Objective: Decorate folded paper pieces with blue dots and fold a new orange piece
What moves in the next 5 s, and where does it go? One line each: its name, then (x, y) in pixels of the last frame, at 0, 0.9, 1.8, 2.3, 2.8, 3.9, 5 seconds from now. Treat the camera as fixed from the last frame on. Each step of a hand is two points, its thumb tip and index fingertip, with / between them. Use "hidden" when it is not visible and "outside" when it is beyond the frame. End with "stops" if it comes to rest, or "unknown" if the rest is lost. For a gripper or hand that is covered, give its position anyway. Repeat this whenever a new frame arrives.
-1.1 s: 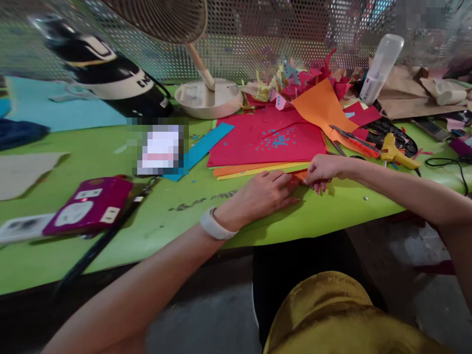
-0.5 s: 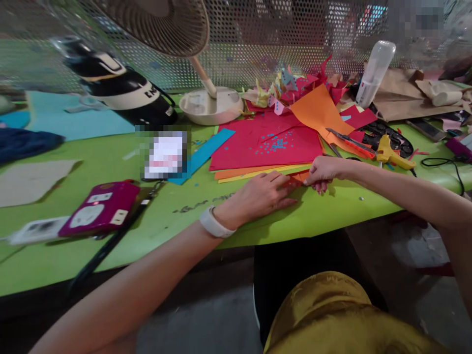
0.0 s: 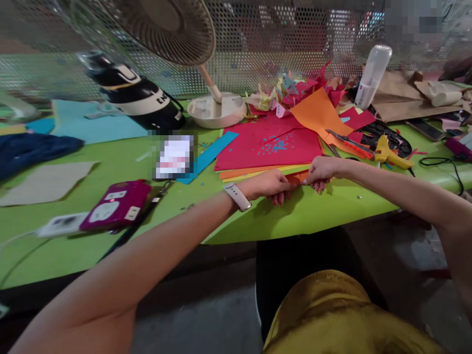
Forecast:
folded orange paper piece: (296, 179) (293, 179) (306, 156) (303, 167) (293, 160) (298, 165) (296, 167)
left hand: (304, 185)/(287, 200) (293, 182)/(274, 200) (294, 168)/(292, 170) (301, 165)/(302, 165) (295, 158)/(288, 157) (299, 166)/(297, 163) (302, 166)/(300, 165)
right hand: (303, 185)/(314, 188) (297, 186)/(314, 185) (294, 162)/(306, 169) (291, 174)/(304, 176) (305, 160)/(308, 162) (301, 160)/(301, 161) (299, 161)/(300, 159)

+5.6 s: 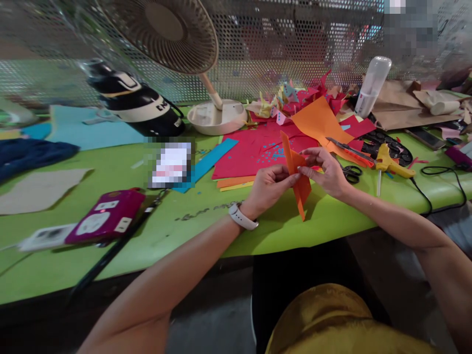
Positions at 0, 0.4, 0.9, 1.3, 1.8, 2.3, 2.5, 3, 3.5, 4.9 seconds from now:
folded orange paper piece: (297, 177) (296, 177) (295, 176) (293, 187) (292, 186) (296, 184) (296, 184) (294, 186) (296, 184) (304, 188)
left hand: (304, 176)/(299, 174) (304, 176)/(299, 175) (302, 176)/(299, 174) (298, 185)/(299, 185) (298, 186)/(296, 186) (299, 185)/(290, 188) (301, 187)/(288, 189) (297, 184)/(292, 187) (295, 186)/(288, 187) (300, 195)/(304, 192)
right hand: (298, 168)/(301, 154) (297, 169)/(299, 156) (303, 164)/(308, 170) (300, 181)/(306, 188) (302, 184)/(305, 188) (303, 180)/(306, 184) (301, 181)/(306, 185) (302, 184)/(304, 186) (303, 182)/(304, 185) (307, 185)/(309, 188)

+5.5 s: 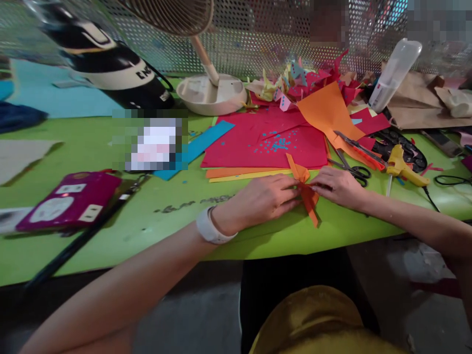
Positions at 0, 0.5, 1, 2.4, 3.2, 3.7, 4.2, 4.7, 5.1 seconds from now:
right hand: (311, 188)/(309, 188) (314, 188)/(308, 189) (318, 190)/(313, 192) (312, 190)/(320, 195) (309, 191)/(323, 196) (306, 191)/(318, 196) stops

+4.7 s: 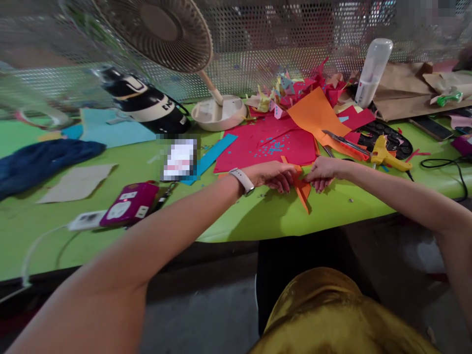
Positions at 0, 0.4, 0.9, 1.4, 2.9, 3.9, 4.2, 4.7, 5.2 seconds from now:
folded orange paper piece: (299, 183) (300, 182) (300, 182) (300, 182) (289, 166) (278, 146) (281, 148) (281, 146) (278, 142)
left hand: (300, 178)/(293, 187) (299, 181)/(293, 188) (298, 180)/(292, 188) (291, 167)/(286, 176) (295, 169)/(294, 170) (284, 150)/(283, 154) (287, 153)/(284, 158) (288, 150)/(285, 156) (287, 149)/(288, 155)
right hand: (302, 182)/(312, 187) (302, 181)/(311, 188) (300, 184)/(310, 186) (301, 177)/(300, 173) (291, 147)/(304, 157) (298, 170)/(279, 167) (291, 175)/(285, 175) (290, 174)/(285, 173) (292, 164)/(296, 168)

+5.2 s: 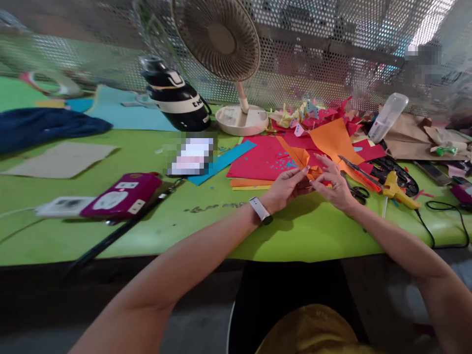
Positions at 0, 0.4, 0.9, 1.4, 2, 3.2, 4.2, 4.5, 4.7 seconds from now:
left hand: (312, 169)/(309, 174) (316, 179)/(315, 178) (314, 179)/(312, 182) (314, 179)/(312, 184) (317, 179)/(316, 183) (313, 174)/(315, 173) (310, 175)/(308, 176) (311, 171)/(307, 175) (316, 176)/(306, 181)
right hand: (310, 183)/(312, 188) (312, 183)/(316, 187) (311, 182)/(315, 189) (311, 183)/(314, 190) (311, 183)/(314, 189) (311, 179)/(311, 185) (316, 175)/(319, 187) stops

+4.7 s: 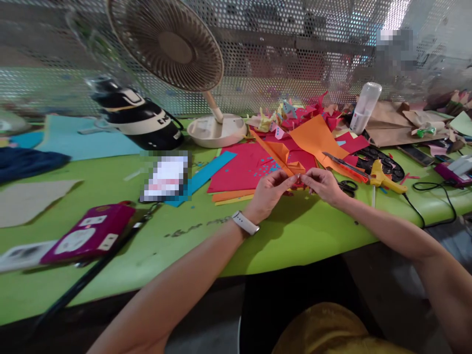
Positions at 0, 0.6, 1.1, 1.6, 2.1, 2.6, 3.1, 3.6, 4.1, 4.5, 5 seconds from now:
folded orange paper piece: (284, 161) (300, 166) (311, 163) (307, 172) (292, 175) (295, 186) (292, 186) (292, 177) (280, 169) stops
left hand: (299, 177)/(292, 183) (306, 186)/(299, 192) (306, 186)/(302, 188) (296, 176)/(295, 176) (279, 163)/(274, 157) (286, 168)/(286, 164) (284, 166)/(285, 168) (296, 178)/(295, 176) (285, 167)/(281, 169) (291, 173)/(287, 176) (292, 173)/(289, 175)
right hand: (298, 178)/(305, 185) (301, 176)/(306, 179) (301, 174)/(304, 177) (317, 156)/(316, 166) (306, 174)/(308, 177) (295, 186)/(300, 189) (294, 187)/(299, 192) (295, 182)/(301, 188) (297, 185)/(303, 193) (297, 194)/(292, 193) (296, 192)/(295, 192)

